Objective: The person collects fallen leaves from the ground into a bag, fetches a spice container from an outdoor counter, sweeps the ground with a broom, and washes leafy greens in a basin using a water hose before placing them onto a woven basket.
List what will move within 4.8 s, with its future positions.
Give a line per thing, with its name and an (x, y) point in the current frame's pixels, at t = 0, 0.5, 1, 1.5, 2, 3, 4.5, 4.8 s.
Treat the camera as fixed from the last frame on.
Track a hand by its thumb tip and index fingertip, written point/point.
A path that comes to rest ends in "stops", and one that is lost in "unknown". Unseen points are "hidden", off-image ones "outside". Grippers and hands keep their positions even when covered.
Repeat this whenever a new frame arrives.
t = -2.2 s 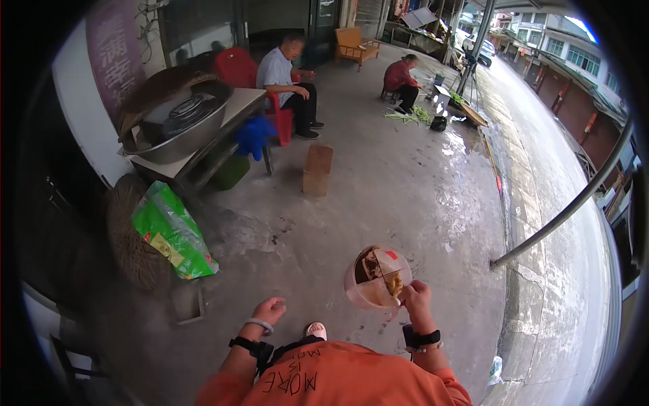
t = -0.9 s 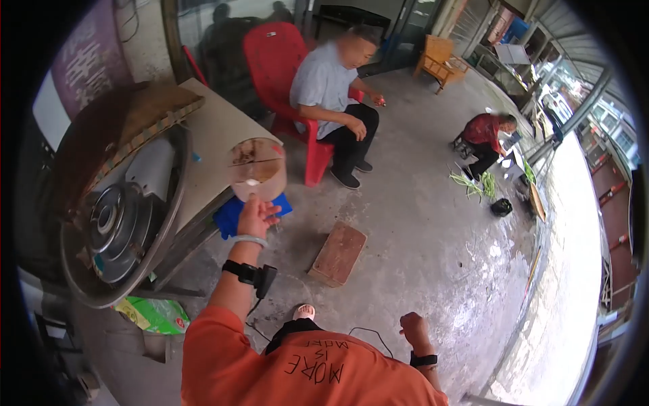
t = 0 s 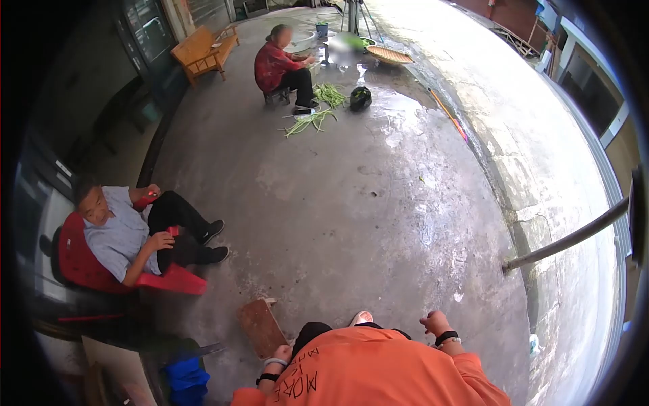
orange broom with pink and purple bristles: (452, 119) (452, 119) (452, 119) (452, 119) (452, 119) (456, 114) (425, 103) (424, 88)
left hand: (281, 342)/(280, 344) (292, 245)/(288, 252) (348, 155)/(344, 160) (364, 139)/(362, 143) (378, 93)/(373, 97) (391, 87)/(387, 91) (388, 68)/(387, 70) (399, 61)/(398, 63)
right hand: (423, 319)/(425, 323) (450, 275)/(450, 275) (458, 190)/(457, 192) (449, 113)/(448, 114) (434, 91)/(433, 94) (446, 85)/(447, 85) (446, 81)/(450, 84) (450, 71)/(453, 73)

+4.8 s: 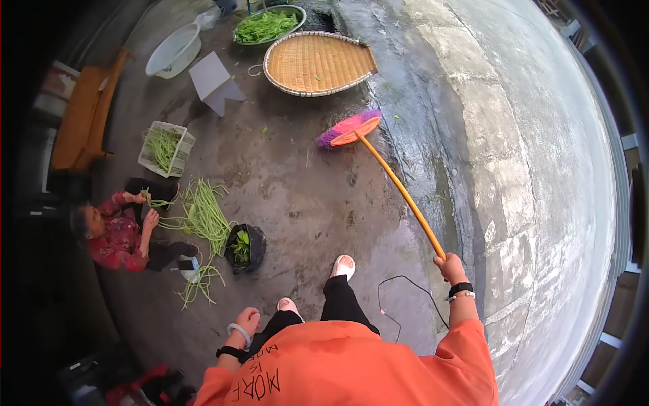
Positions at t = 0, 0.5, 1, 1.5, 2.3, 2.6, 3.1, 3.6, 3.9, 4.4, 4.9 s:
orange broom with pink and purple bristles: (385, 166) (346, 147) (313, 169) (231, 182) (226, 135) (231, 112) (237, 77) (239, 63) (256, 50) (224, 52) (203, 42)
left hand: (257, 313)/(258, 312) (259, 309)/(258, 308) (244, 287)/(244, 287) (196, 261)/(198, 261) (180, 193)/(181, 200) (188, 144)/(187, 154) (153, 112)/(157, 117) (157, 131)/(158, 136) (161, 125)/(163, 128) (168, 89)/(169, 93) (157, 132)/(153, 135)
right hand: (434, 255)/(441, 258) (404, 212)/(410, 213) (339, 237)/(346, 241) (235, 220)/(245, 221) (278, 143)/(282, 147) (250, 109)/(256, 115) (195, 69)/(195, 70) (219, 45)/(225, 45) (244, 21)/(248, 20) (226, 22)/(228, 22) (191, 27)/(194, 28)

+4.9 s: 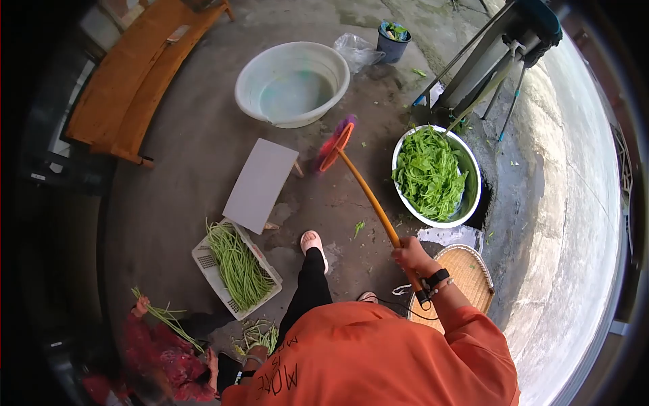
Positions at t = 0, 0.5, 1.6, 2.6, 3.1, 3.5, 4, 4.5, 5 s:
orange broom with pink and purple bristles: (365, 188) (366, 169) (400, 77) (383, 104) (365, 200) (320, 200) (348, 184) (369, 187) (363, 259)
left hand: (266, 348)/(262, 354) (224, 251)/(226, 252) (285, 100)/(284, 107) (312, 51)/(310, 54) (324, 83)/(321, 86) (361, 91)/(358, 93) (359, 70)/(356, 71) (361, 69)/(359, 71) (364, 85)/(360, 86)
right hand: (393, 248)/(395, 249) (398, 236)/(399, 230) (425, 115)/(427, 117) (346, 131)/(359, 135) (284, 241)/(303, 245) (223, 188)/(234, 202) (249, 164)/(260, 178) (287, 166)/(292, 180) (276, 267)/(290, 278)

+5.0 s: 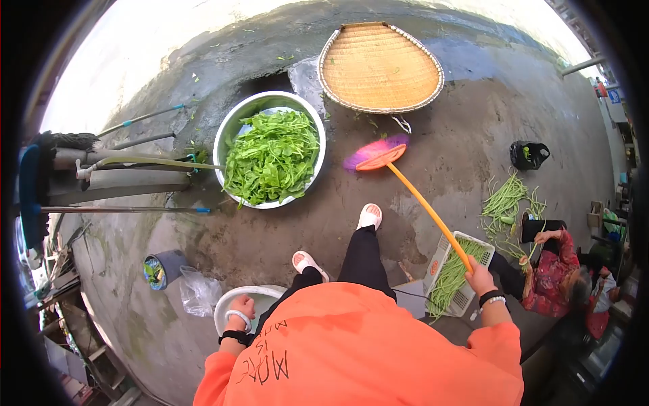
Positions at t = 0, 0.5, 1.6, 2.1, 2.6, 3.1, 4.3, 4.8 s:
orange broom with pink and purple bristles: (416, 194) (406, 139) (380, 140) (311, 97) (286, 70) (291, 48) (271, 61) (313, 75)
left hand: (252, 297)/(253, 298) (298, 271)/(296, 269) (258, 216)/(259, 218) (234, 215)/(236, 217) (232, 219)/(234, 222) (248, 224)/(250, 226) (220, 228)/(223, 229) (217, 209)/(219, 209)
right hand: (467, 271)/(469, 253) (490, 194)/(482, 173) (412, 239)/(417, 239) (342, 162)/(344, 162) (314, 113)/(316, 113) (300, 84)/(303, 85) (277, 108)/(279, 111) (338, 139)/(338, 145)

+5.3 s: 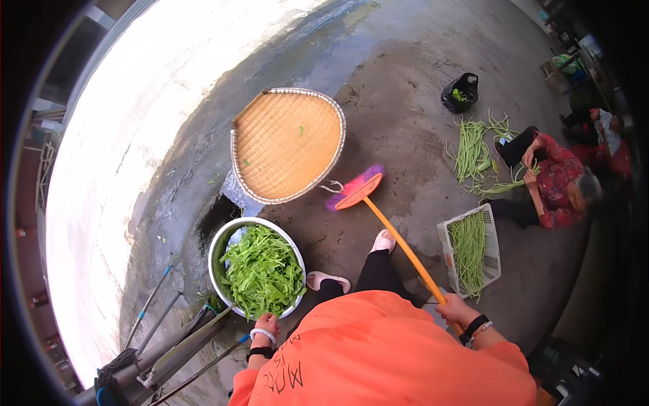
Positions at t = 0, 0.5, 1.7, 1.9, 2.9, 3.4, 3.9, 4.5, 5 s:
orange broom with pink and purple bristles: (390, 228) (394, 168) (396, 73) (394, 70) (351, 56) (318, 73) (395, 74) (384, 60) (339, 27)
left hand: (275, 314)/(275, 313) (326, 258)/(324, 258) (351, 127)/(351, 133) (354, 119)/(353, 125) (355, 120)/(354, 126) (370, 140)/(369, 147) (362, 143)/(363, 147) (367, 132)/(367, 138) (384, 152)/(383, 158)
right hand: (438, 306)/(439, 305) (443, 220)/(444, 230) (461, 89)/(469, 97) (443, 79)/(450, 87) (418, 58)/(423, 60) (371, 52)/(375, 53) (452, 83)/(460, 93) (439, 77)/(442, 81) (372, 28)/(372, 28)

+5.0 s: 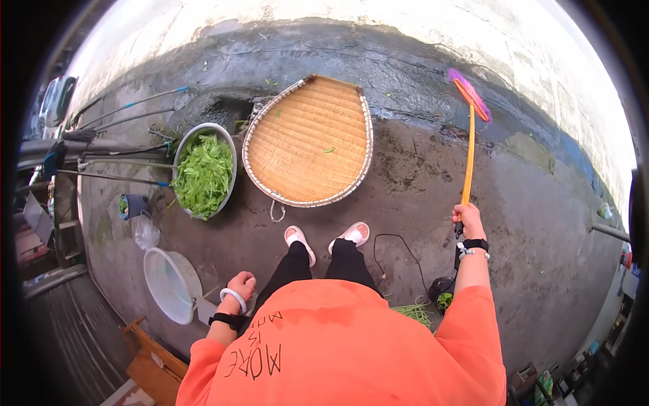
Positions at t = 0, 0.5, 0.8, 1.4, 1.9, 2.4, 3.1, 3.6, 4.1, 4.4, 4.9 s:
orange broom with pink and purple bristles: (472, 145) (432, 133) (427, 138) (414, 154) stops
small gray-topped wooden stool: (207, 310) (207, 310) (207, 310) (207, 310) (207, 310) (207, 310) (199, 304) (175, 267) (189, 242) stops
yellowish rubber water hose: (127, 162) (127, 162) (127, 162) (127, 162) (127, 162) (127, 162) (127, 162) (127, 162) (127, 162) (136, 170) (127, 189)
left hand: (253, 277)/(254, 275) (253, 307)/(252, 307) (262, 319)/(264, 320) (221, 320)/(225, 321) (211, 321)/(218, 322) (192, 306)/(199, 307) (214, 303)/(216, 302) (195, 269)/(199, 269) (169, 232)/(170, 226) (154, 161)/(153, 156) (154, 179)/(156, 178)
right hand: (456, 204)/(457, 204) (448, 184)/(449, 182) (431, 210)/(432, 213) (282, 297)/(291, 293) (207, 276)/(215, 276) (186, 267)/(192, 266) (199, 279)/(203, 280) (201, 256)/(205, 258) (182, 242)/(187, 244) (188, 214)/(190, 213) (184, 219)/(187, 219)

